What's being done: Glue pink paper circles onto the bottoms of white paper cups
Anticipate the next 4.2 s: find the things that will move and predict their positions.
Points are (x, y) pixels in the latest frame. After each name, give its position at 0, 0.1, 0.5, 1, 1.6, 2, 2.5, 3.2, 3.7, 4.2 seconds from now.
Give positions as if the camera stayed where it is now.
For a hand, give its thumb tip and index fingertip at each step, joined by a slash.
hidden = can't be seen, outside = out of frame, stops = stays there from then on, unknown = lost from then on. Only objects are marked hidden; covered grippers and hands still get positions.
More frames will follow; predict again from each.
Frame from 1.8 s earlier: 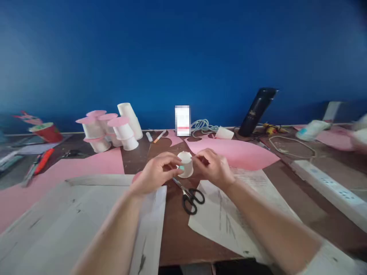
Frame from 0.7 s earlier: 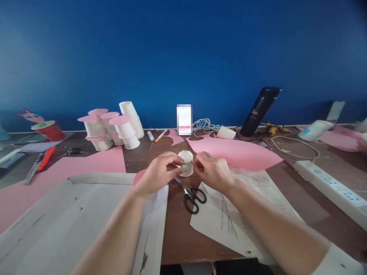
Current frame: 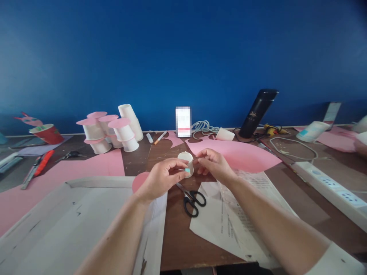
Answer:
small teal glue container: (188, 170) (188, 171) (172, 154) (184, 164) (184, 168) (185, 166) (185, 168) (185, 166) (168, 158) (168, 167)
left hand: (189, 173)/(189, 169) (190, 173)/(190, 170) (174, 154)/(172, 151) (182, 164)/(183, 160) (182, 165)/(184, 166) (184, 162)/(186, 166) (185, 164)/(187, 167) (184, 163)/(186, 168) (169, 155)/(167, 155) (168, 168)/(170, 165)
right hand: (199, 159)/(198, 157) (199, 160)/(198, 157) (201, 153)/(200, 156) (192, 161)/(191, 162) (183, 170)/(186, 165) (183, 165)/(187, 163) (186, 166)/(193, 168) (185, 166)/(193, 169) (197, 152)/(202, 162) (196, 153)/(201, 162)

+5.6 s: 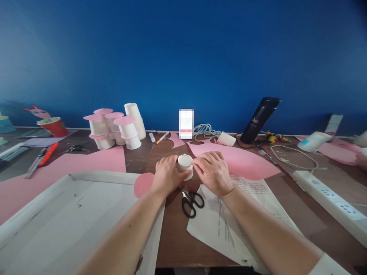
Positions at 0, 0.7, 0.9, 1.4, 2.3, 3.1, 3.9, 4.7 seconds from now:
small teal glue container: hidden hidden hidden hidden hidden (168, 169) (157, 147) (167, 148)
left hand: (188, 170)/(179, 164) (188, 171)/(179, 164) (188, 170)/(179, 164) (186, 170)/(178, 164) (185, 168)/(176, 165) (163, 158)/(163, 159) (159, 149)/(157, 145) (168, 153)/(168, 143)
right hand: (196, 162)/(194, 165) (195, 164)/(191, 165) (195, 164)/(191, 166) (192, 166)/(187, 167) (191, 166)/(189, 166) (199, 154)/(201, 159) (199, 153)/(198, 161) (204, 151)/(196, 155)

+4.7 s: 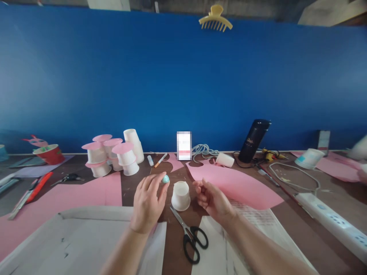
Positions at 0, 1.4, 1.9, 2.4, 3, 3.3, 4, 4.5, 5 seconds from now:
small teal glue container: (166, 180) (159, 177) (165, 182) (174, 189) (188, 197) (189, 198) (191, 202) stops

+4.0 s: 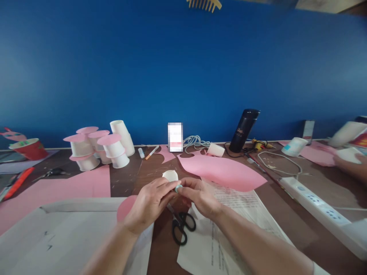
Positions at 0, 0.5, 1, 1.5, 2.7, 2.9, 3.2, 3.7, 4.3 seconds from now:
small teal glue container: (178, 188) (178, 189) (177, 190) (147, 170) hidden hidden hidden hidden hidden
left hand: (174, 193)/(181, 182) (175, 194)/(183, 183) (174, 194)/(182, 184) (149, 173)/(148, 169) (175, 189)/(168, 181) (175, 189)/(166, 182) stops
right hand: (177, 188)/(177, 192) (178, 190)/(177, 194) (178, 189)/(178, 197) (186, 175)/(184, 180) (182, 179)/(181, 179) (183, 180)/(180, 181) (183, 182)/(181, 183) (183, 182)/(178, 183) (181, 185)/(176, 186)

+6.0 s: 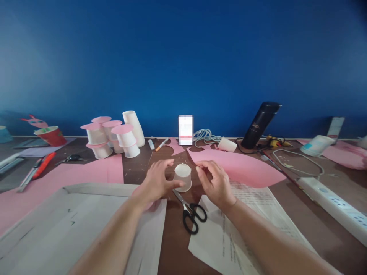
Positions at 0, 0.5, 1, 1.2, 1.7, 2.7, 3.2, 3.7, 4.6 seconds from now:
pink paper circle: (148, 204) (148, 204) (141, 196) (152, 177) (189, 177) (174, 157) (183, 167) (183, 170) (183, 171)
left hand: (182, 179)/(174, 161) (148, 170)/(144, 177) (148, 179)/(144, 182) (152, 164)/(150, 167) (182, 187)/(196, 185) (167, 160)/(165, 163) (176, 166)/(171, 173) (177, 166)/(171, 174) (178, 167)/(172, 175)
right hand: (200, 169)/(197, 165) (201, 168)/(198, 167) (199, 169)/(196, 167) (199, 169)/(196, 167) (199, 164)/(202, 177) (203, 160)/(197, 163) (199, 162)/(194, 167) (195, 162)/(196, 171) (191, 165)/(194, 174)

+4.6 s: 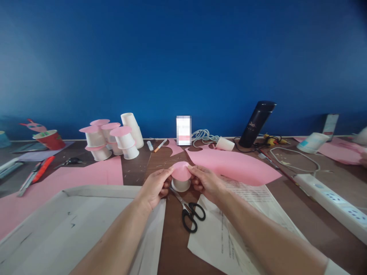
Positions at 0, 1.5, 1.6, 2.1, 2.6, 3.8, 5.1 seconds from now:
left hand: (176, 167)/(170, 176) (176, 168)/(170, 170) (174, 168)/(168, 166) (172, 170)/(179, 162) stops
right hand: (189, 164)/(192, 174) (188, 166)/(191, 166) (188, 167)/(191, 160) (190, 168)/(182, 162) (190, 168)/(182, 162) (184, 173)/(181, 163) (188, 172)/(181, 163)

